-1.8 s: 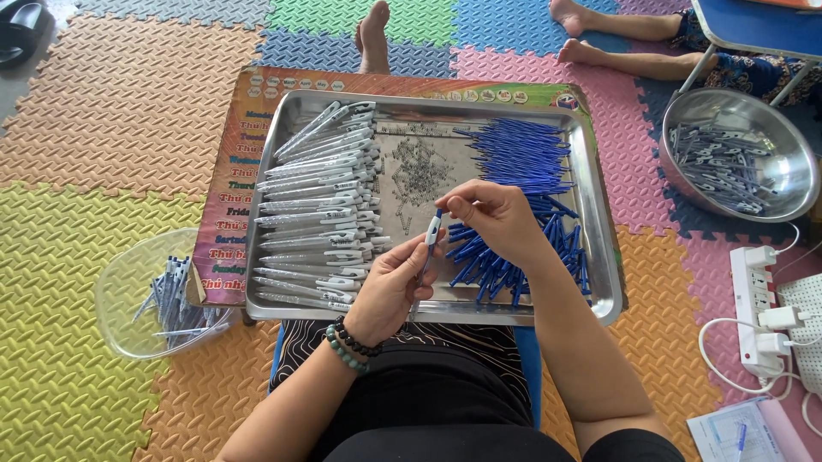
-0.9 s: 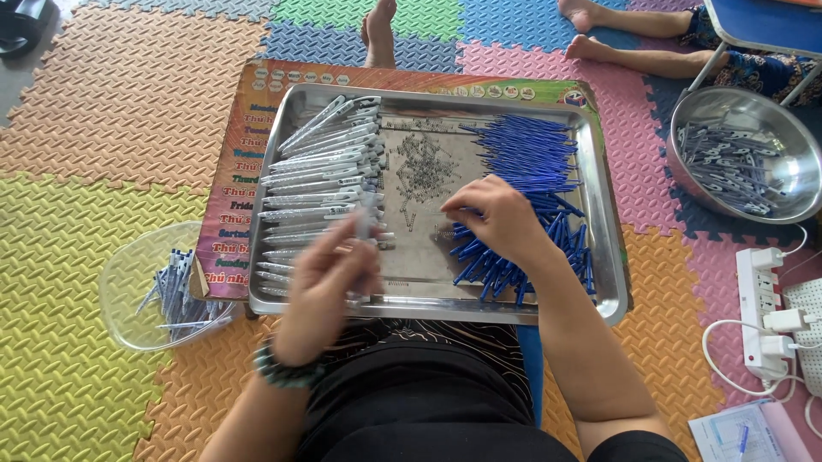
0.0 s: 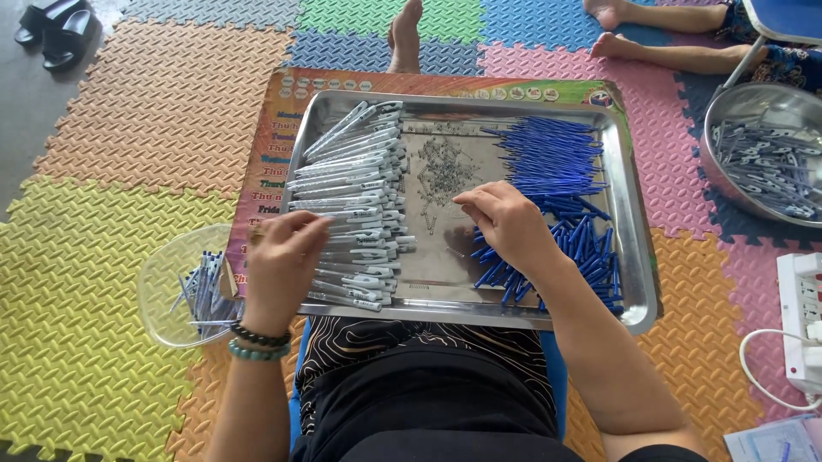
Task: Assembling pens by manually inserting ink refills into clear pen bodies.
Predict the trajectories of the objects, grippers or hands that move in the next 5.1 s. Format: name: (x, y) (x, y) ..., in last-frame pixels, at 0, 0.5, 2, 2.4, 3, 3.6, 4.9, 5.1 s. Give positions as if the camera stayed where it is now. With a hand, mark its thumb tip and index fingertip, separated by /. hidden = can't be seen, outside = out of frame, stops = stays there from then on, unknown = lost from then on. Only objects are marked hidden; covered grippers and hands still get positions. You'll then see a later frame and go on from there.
clear pen body with white clip: (349, 221) (385, 231) (451, 243) (454, 243) (457, 242) (460, 246) stops
thin blue ink refill: hidden hidden hidden hidden hidden (492, 197) (458, 249) (460, 251)
blue plastic pen plunger: hidden hidden hidden hidden hidden hidden (533, 191) (514, 200)
left hand: (321, 234)/(327, 219) (397, 229)/(397, 205) (454, 254)/(449, 220) (458, 256)/(454, 222) (459, 256)/(458, 227) (461, 258)/(462, 229) (456, 256)/(460, 225) (461, 261)/(464, 227)
right hand: (463, 208)/(456, 197) (473, 198)/(475, 183) (539, 186)/(539, 182) (536, 191)/(537, 190) (533, 191)/(536, 189) (525, 171)/(509, 173) (518, 199)/(510, 185) (509, 205)/(505, 194)

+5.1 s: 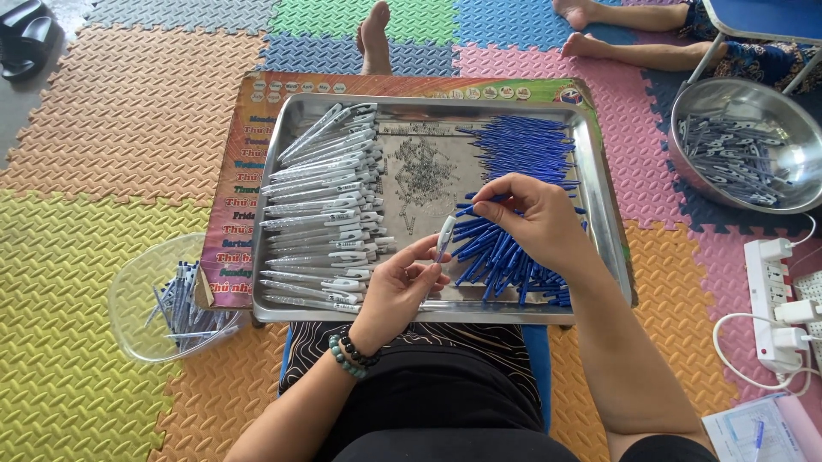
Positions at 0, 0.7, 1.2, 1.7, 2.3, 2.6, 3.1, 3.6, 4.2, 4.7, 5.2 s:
clear pen body with white clip: (438, 253) (439, 255) (437, 256) (437, 255) (436, 253) (438, 254) (437, 254) (432, 251) (429, 244) (128, 235) hidden
blue plastic pen plunger: (485, 204) (454, 199) (446, 208) (446, 214) (446, 214) (448, 217) (448, 217) (438, 208) (437, 205) (118, 187) hidden
left hand: (437, 266)/(439, 233) (440, 269)/(443, 235) (440, 269)/(439, 236) (438, 267)/(439, 235) (435, 266)/(439, 236) (436, 267)/(440, 237) (435, 267)/(439, 238) (433, 262)/(434, 233) (427, 261)/(428, 232) (139, 251)/(118, 226) (270, 232)/(274, 212)
right hand: (481, 209)/(477, 199) (455, 197)/(453, 178) (454, 198)/(444, 187) (454, 203)/(443, 193) (456, 208)/(446, 205) (457, 211)/(446, 208) (455, 214)/(446, 212) (456, 199)/(446, 200) (435, 237)/(439, 234) (440, 230)/(429, 219) (438, 225)/(427, 216)

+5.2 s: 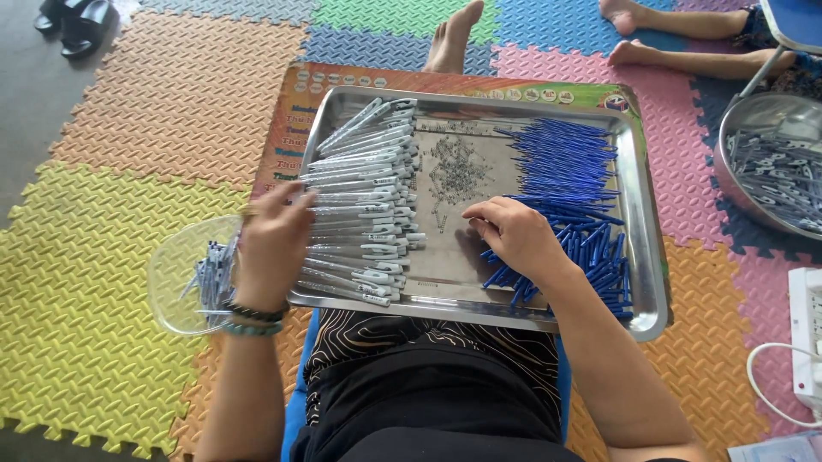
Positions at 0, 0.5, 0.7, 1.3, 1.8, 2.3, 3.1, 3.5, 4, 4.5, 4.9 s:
clear pen body with white clip: hidden (357, 212) (389, 204) (469, 249) (463, 250) (463, 262) (480, 242) stops
left hand: (308, 214)/(314, 194) (341, 215)/(353, 203) (384, 222)/(392, 197) (466, 267)/(471, 237) (453, 272)/(464, 253) (456, 280)/(466, 262) (477, 269)/(482, 246) (473, 266)/(477, 246) (473, 265)/(477, 245) (471, 261)/(475, 231) (473, 265)/(480, 242)
right hand: (474, 220)/(464, 210) (474, 219)/(465, 204) (473, 221)/(465, 206) (486, 198)/(483, 187) (491, 199)/(488, 186) (494, 198)/(492, 183) (530, 181)/(529, 171) (504, 194)/(503, 185) (498, 206)/(496, 197) (501, 203)/(501, 195) (502, 200)/(500, 193)

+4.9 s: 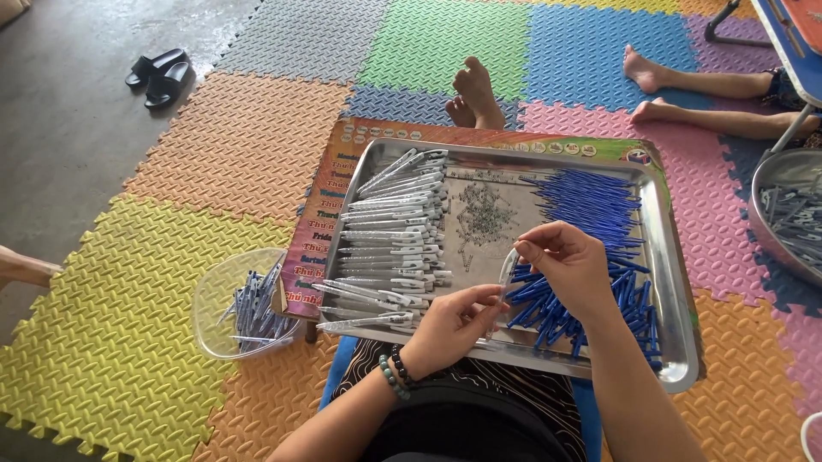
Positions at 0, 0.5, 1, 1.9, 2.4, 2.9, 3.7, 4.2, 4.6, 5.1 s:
clear pen body with white clip: (503, 281) (502, 280) (499, 278) (482, 276) (488, 279) (491, 278) (488, 278) (490, 280) (491, 280) (472, 274)
thin blue ink refill: hidden hidden hidden hidden (537, 234) (538, 232) (530, 234) (534, 233) (533, 230) (471, 283)
left hand: (496, 308)/(503, 285) (492, 305)/(498, 286) (490, 304)/(495, 281) (480, 302)/(479, 272) (481, 302)/(484, 276) (479, 299)/(486, 275) (473, 298)/(485, 273) (476, 301)/(486, 275) (475, 302)/(487, 277) (468, 293)/(473, 267)
right hand: (524, 245)/(523, 240) (526, 241)/(522, 238) (525, 239)/(515, 238) (551, 247)/(548, 243) (525, 240)/(520, 235) (529, 239)/(523, 236) (531, 231)/(521, 232) (526, 239)/(512, 235) (523, 247)/(512, 238) (535, 228)/(534, 220)

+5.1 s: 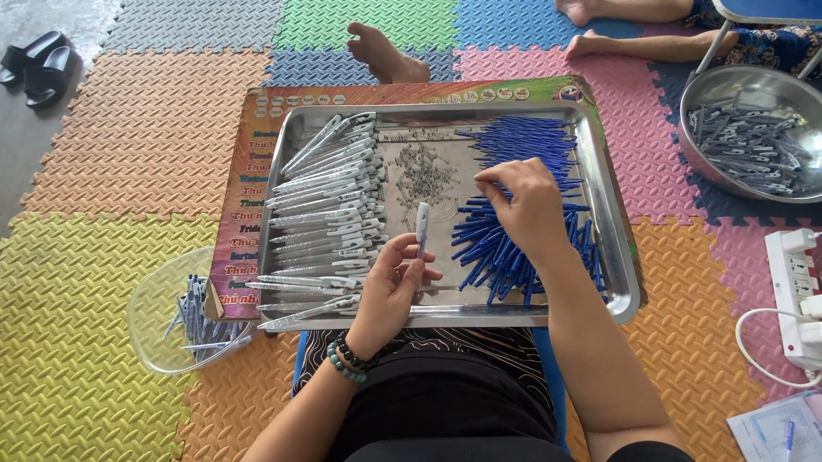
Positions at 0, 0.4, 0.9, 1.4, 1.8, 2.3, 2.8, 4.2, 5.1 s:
clear pen body with white clip: (420, 241) (418, 240) (424, 242) (429, 244) (430, 244) (438, 249) (439, 250) (441, 249) (442, 243)
thin blue ink refill: (420, 250) (419, 248) (425, 248) (428, 248) (430, 248) (437, 253) (438, 254) (439, 256) (439, 249)
blue plastic pen plunger: hidden hidden (470, 209) (471, 219) (463, 206) (489, 181) (488, 177) (467, 197) (462, 205)
left hand: (418, 261)/(420, 234) (417, 259)/(415, 233) (423, 262)/(421, 235) (426, 265)/(427, 240) (426, 266)/(428, 241) (431, 269)/(436, 245) (431, 269)/(437, 246) (434, 272)/(441, 245) (427, 269)/(437, 242)
right hand: (478, 185)/(476, 177) (472, 205)/(473, 204) (465, 211)/(462, 208) (447, 220)/(444, 210) (451, 211)/(449, 203) (489, 176)/(485, 166) (486, 180)/(499, 151) (471, 193)/(467, 169) (472, 197)/(460, 186)

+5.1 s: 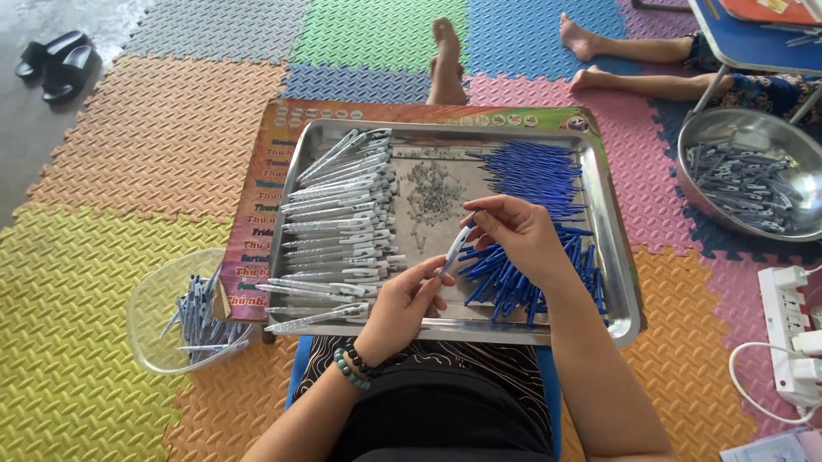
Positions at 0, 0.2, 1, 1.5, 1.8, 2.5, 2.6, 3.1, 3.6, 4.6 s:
clear pen body with white clip: (450, 258) (446, 259) (444, 260) (446, 261) (446, 261) (426, 247) (401, 239) (155, 272) hidden hidden
clear pen body with white clip: (317, 317) (317, 317) (317, 317) (317, 317) (317, 317) (317, 317) (317, 317) (317, 317) (330, 319) (442, 264)
thin blue ink refill: (447, 263) (443, 266) (442, 266) (443, 267) (444, 268) (426, 253) (402, 248) hidden hidden hidden
blue plastic pen plunger: (471, 222) (470, 221) (465, 227) (466, 227) (466, 227) (434, 206) (407, 194) (164, 235) hidden hidden
left hand: (435, 282)/(445, 256) (431, 280)/(443, 256) (430, 281)/(441, 254) (429, 280)/(442, 255) (430, 281)/(441, 255) (420, 275)/(419, 238) (393, 272)/(383, 227) (153, 294)/(143, 272) (323, 322)/(319, 312) (441, 287)/(441, 254)
right hand: (481, 214)/(470, 204) (482, 213)/(468, 207) (469, 218)/(463, 233) (474, 222)/(459, 225) (476, 225)/(459, 225) (487, 202)/(477, 199) (473, 215)/(468, 213) (423, 250)/(416, 257) (437, 245)/(436, 239) (470, 218)/(469, 207)

